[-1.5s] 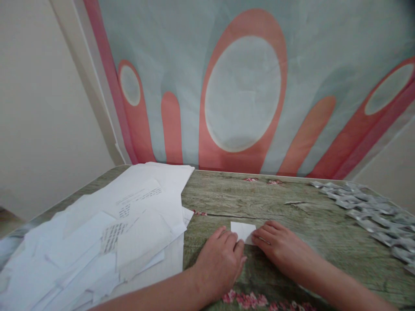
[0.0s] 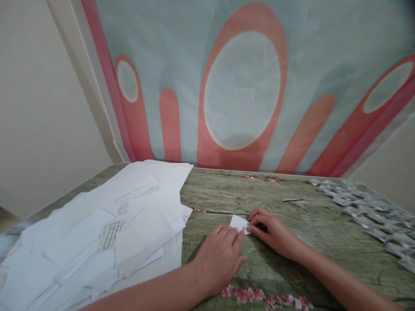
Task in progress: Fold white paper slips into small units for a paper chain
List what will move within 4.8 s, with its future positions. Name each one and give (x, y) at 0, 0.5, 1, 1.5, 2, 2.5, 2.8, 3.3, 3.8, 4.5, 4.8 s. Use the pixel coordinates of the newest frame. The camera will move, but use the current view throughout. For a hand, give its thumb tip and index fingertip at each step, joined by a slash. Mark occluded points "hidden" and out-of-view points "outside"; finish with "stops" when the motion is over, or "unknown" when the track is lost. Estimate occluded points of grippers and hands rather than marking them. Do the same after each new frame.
left hand: (247, 260)/(246, 236) (247, 260)/(247, 238) (249, 261)/(244, 236) (248, 261)/(243, 238) (247, 260)/(246, 237) (247, 259)/(246, 238) (248, 257)/(245, 237) (247, 257)/(246, 237) (247, 255)/(246, 238) (248, 255)/(245, 235) (246, 251)/(243, 236)
right hand: (249, 228)/(251, 232) (248, 227)/(250, 231) (248, 226)/(250, 230) (247, 225)/(251, 230) (248, 225)/(250, 230) (249, 226)/(250, 229) (249, 226)/(247, 223) (251, 228)/(252, 211) (258, 226)/(258, 207) (255, 246)/(246, 241) (255, 246)/(245, 240)

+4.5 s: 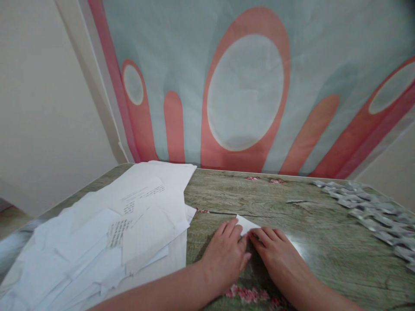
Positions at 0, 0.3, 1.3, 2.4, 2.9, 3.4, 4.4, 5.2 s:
left hand: (252, 256)/(249, 236) (250, 251)/(247, 236) (237, 239)/(240, 236) (237, 244)/(240, 243) (240, 248)/(243, 247) (244, 248)/(244, 249) (243, 247)/(244, 244) (244, 246)/(249, 242)
right hand: (259, 247)/(249, 242) (259, 247)/(249, 241) (260, 246)/(247, 234) (259, 241)/(241, 231) (259, 240)/(242, 232) (259, 240)/(242, 232) (261, 244)/(243, 234) (269, 252)/(244, 239)

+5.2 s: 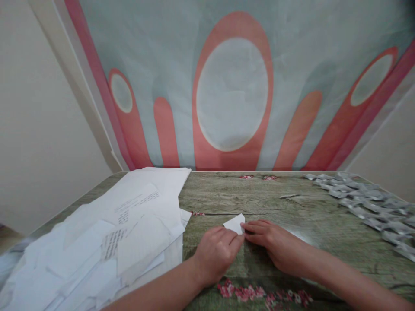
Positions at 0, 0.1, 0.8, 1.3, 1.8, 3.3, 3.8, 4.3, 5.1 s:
left hand: (239, 246)/(244, 241) (240, 245)/(244, 240) (236, 236)/(242, 227) (234, 227)/(240, 220) (232, 224)/(238, 216) (232, 223)/(236, 216) (230, 222)/(235, 214) (229, 222)/(231, 214) (224, 222)/(231, 215)
right hand: (264, 249)/(239, 239) (262, 247)/(238, 237) (245, 235)/(240, 236) (258, 237)/(236, 228) (253, 244)/(234, 235) stops

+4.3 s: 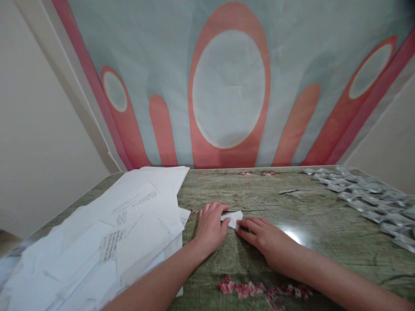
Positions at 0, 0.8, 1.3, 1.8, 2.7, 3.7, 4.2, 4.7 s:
left hand: (228, 219)/(231, 211) (224, 219)/(231, 213) (233, 229)/(237, 224) (232, 230)/(238, 223) (228, 231)/(236, 222) (227, 221)/(224, 215) stops
right hand: (255, 243)/(234, 231) (254, 244)/(233, 232) (253, 243)/(232, 232) (257, 240)/(235, 227) (255, 244)/(232, 232) (247, 237)/(233, 231) stops

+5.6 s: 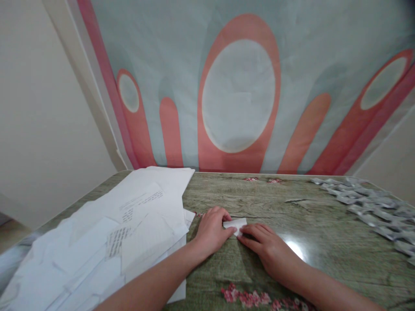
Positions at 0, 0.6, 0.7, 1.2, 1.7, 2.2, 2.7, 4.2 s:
left hand: (232, 229)/(230, 222) (235, 230)/(236, 219) (235, 230)/(236, 219) (236, 231)/(238, 221) stops
right hand: (251, 245)/(234, 238) (251, 245)/(234, 238) (252, 245)/(234, 238) (251, 245)/(234, 238) (257, 233)/(244, 222) (255, 229)/(246, 221) (256, 227)/(247, 222) (246, 227)/(245, 226)

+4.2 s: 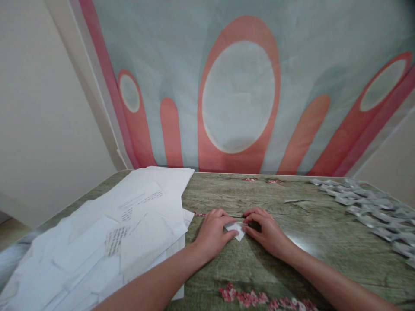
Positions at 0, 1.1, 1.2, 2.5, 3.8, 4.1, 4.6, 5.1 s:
small white paper slip: (238, 230) (239, 231) (239, 231) (239, 231) (238, 230) (238, 232) (240, 237) (241, 240)
left hand: (238, 234)/(238, 223) (239, 235)/(238, 231) (239, 235)/(238, 233) (240, 248)/(230, 235) (234, 236)/(227, 234) (232, 232)/(227, 222) (234, 239)/(229, 230) (236, 244)/(233, 236)
right hand: (244, 227)/(244, 227) (247, 230)/(238, 230) (247, 230)/(237, 230) (254, 237)/(246, 230) (245, 228)/(245, 224) (246, 231)/(246, 228) (248, 236)/(245, 231) (249, 239)/(247, 238)

